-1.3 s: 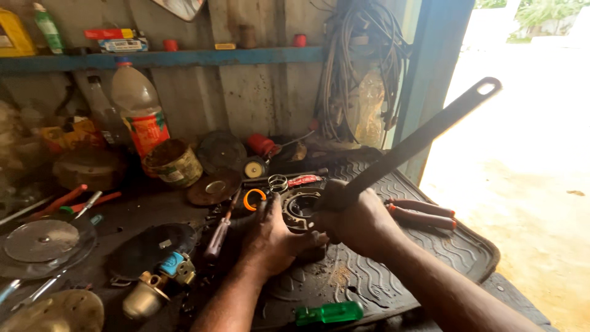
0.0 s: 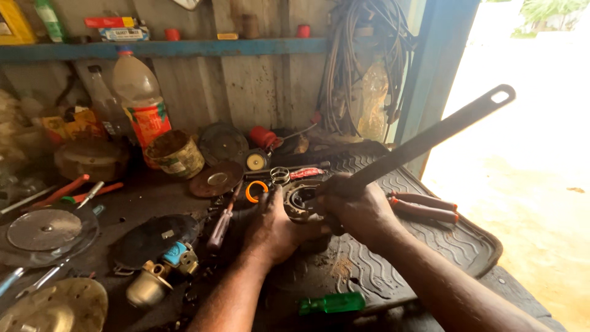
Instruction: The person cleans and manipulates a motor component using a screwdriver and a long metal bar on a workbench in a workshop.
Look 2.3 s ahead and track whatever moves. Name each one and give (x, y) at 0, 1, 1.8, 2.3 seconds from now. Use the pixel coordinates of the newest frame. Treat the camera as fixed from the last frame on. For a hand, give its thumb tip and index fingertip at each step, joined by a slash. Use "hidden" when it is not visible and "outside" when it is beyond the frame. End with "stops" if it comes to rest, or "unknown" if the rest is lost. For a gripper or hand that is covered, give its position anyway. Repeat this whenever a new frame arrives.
left hand: (328, 234)/(285, 184) (330, 233)/(279, 181) (330, 229)/(295, 185) (343, 228)/(313, 205)
right hand: (321, 202)/(315, 197) (333, 200)/(328, 197) (339, 197)/(332, 198) (339, 196)/(338, 191)

